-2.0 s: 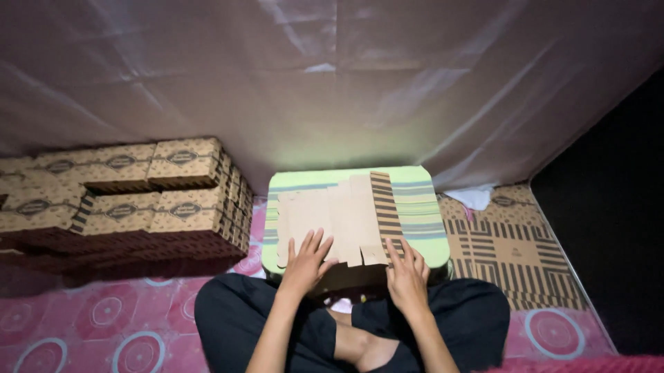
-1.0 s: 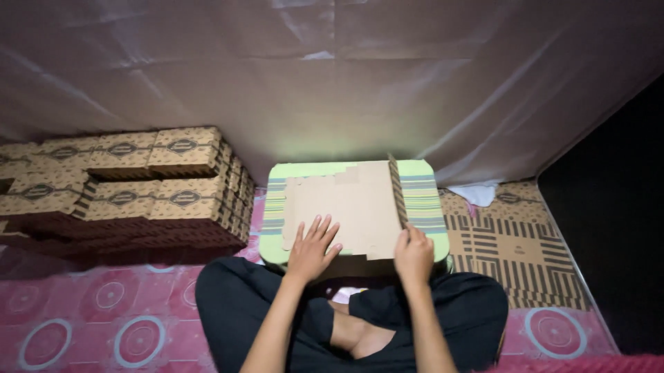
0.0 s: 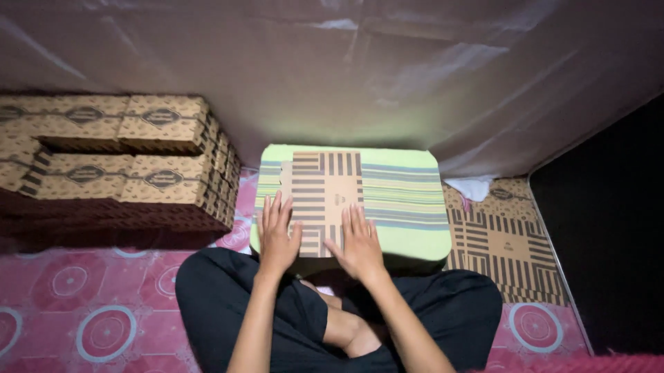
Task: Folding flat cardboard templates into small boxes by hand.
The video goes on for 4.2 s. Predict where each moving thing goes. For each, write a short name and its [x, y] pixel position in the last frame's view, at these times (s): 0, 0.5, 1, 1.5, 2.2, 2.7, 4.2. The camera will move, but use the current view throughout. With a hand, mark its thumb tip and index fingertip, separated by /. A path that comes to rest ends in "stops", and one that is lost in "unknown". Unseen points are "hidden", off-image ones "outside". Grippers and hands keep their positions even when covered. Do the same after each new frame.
brown printed cardboard box template: [326, 202] [328, 199] [329, 200] [325, 202] [329, 204] [330, 195] [355, 201]
left hand: [300, 225]/[292, 199] [302, 223]/[294, 202] [300, 224]/[288, 201] [312, 229]/[295, 213] [283, 231]/[276, 216] [287, 233]/[279, 218] [290, 219]/[271, 201]
right hand: [325, 240]/[345, 213] [333, 166]/[353, 147] [341, 275]/[362, 242] [335, 265]/[354, 237] [313, 264]/[315, 235] [346, 226]/[346, 228] [396, 207]/[403, 197]

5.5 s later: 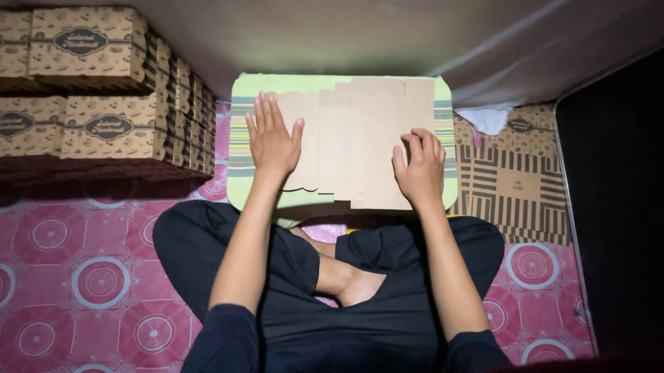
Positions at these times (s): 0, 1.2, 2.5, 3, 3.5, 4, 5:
brown printed cardboard box template: [350, 142] [355, 145] [383, 148] [384, 149] [384, 149] [381, 146] [350, 145]
left hand: [300, 118]/[271, 100] [263, 180]/[258, 164] [362, 117]/[337, 91] [360, 179]/[334, 150] [350, 207]/[313, 158] [321, 187]/[291, 166] [269, 190]/[262, 183]
right hand: [395, 148]/[403, 139] [403, 151]/[409, 142] [440, 147]/[438, 142] [438, 146]/[436, 141] [437, 144]/[435, 140] [435, 146]/[434, 142] [429, 145]/[428, 141]

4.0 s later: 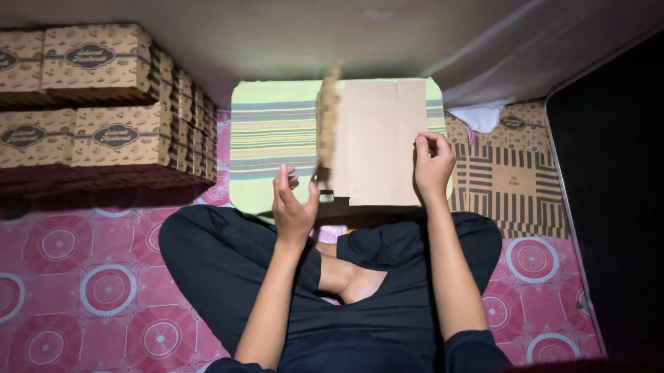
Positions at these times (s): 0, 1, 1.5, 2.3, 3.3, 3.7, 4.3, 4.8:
brown printed cardboard box template: [368, 141] [339, 142] [341, 142] [336, 142] [339, 141] stops
left hand: [313, 183]/[282, 163] [263, 188]/[256, 181] [265, 171]/[259, 173] [266, 187]/[265, 174] [300, 191]/[289, 172] [308, 174]/[294, 175] stops
right hand: [420, 139]/[420, 135] [414, 139]/[413, 135] [415, 138]/[413, 135] [292, 187]/[291, 182] [319, 195]/[316, 174] [313, 175]/[326, 146] [350, 174]/[358, 149] [363, 191]/[369, 158]

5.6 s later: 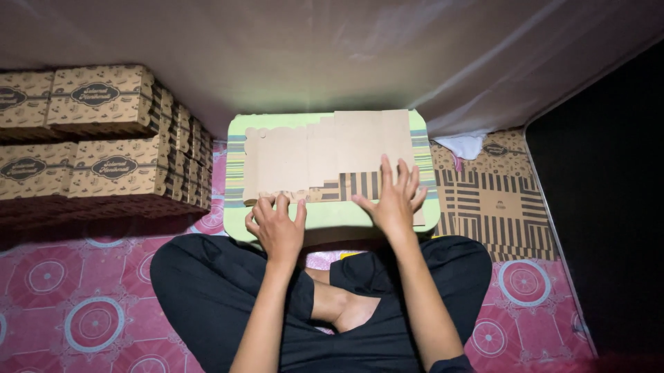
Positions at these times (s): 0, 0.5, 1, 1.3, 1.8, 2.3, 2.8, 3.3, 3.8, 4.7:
brown printed cardboard box template: [332, 161] [333, 159] [334, 158] [336, 158] [334, 156] [328, 179] [320, 198] [326, 220] [344, 213] [353, 182]
left hand: [303, 203]/[288, 206] [302, 203]/[287, 206] [304, 203]/[288, 204] [304, 202]/[289, 203] [303, 206]/[289, 202] [344, 258]/[349, 241] [303, 260]/[302, 243] [282, 271]/[288, 251] [264, 205]/[282, 186] [291, 251]/[271, 251]
right hand: [353, 199]/[382, 157] [394, 201]/[413, 170] [394, 197]/[408, 180] [396, 193]/[427, 155] [427, 188]/[421, 170] [389, 247]/[374, 234] [427, 231]/[429, 220] [395, 218]/[397, 220] [370, 256]/[367, 255] [334, 229]/[339, 222]

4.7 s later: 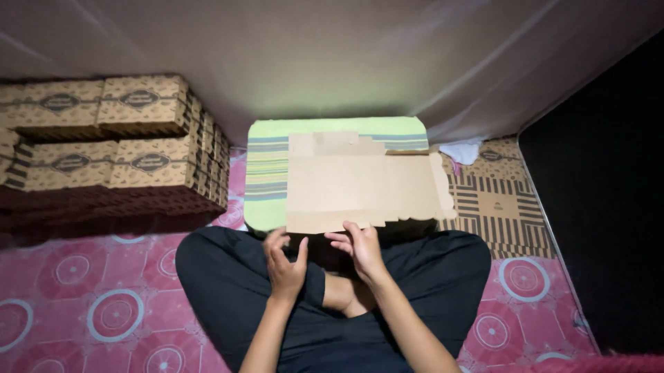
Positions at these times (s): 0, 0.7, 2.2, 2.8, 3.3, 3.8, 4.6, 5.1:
brown printed cardboard box template: [363, 183] [361, 180] [363, 179] [363, 176] [366, 179] [365, 181] [345, 186] [345, 194]
left hand: [307, 240]/[291, 238] [311, 219]/[311, 214] [356, 246]/[360, 216] [376, 237]/[376, 214] [381, 238]/[393, 212] [381, 244]/[394, 215] [358, 267]/[362, 258] [352, 265]/[354, 257]
right hand: [346, 224]/[349, 221] [335, 229]/[334, 214] [375, 215]/[381, 188] [405, 215]/[412, 192] [436, 204]/[458, 182] [455, 209]/[457, 195] [424, 135]/[420, 133] [405, 176]/[414, 153]

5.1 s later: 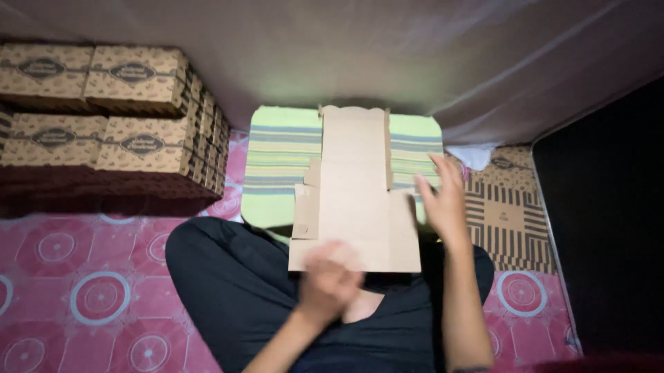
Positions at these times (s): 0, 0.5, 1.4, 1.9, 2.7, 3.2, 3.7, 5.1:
brown printed cardboard box template: [355, 192] [357, 186] [362, 180] [360, 179] [361, 179] [358, 177] [360, 176] [363, 174]
left hand: [356, 269]/[360, 261] [305, 260]/[295, 250] [333, 238]/[327, 223] [331, 231]/[326, 220] [326, 230]/[323, 223] [310, 236]/[305, 221] [316, 231]/[311, 222] [324, 230]/[314, 216]
right hand: [420, 177]/[431, 153] [403, 269]/[406, 261] [405, 237]/[409, 233] [403, 232]/[405, 228] [326, 240]/[326, 236] [323, 237]/[322, 237] stops

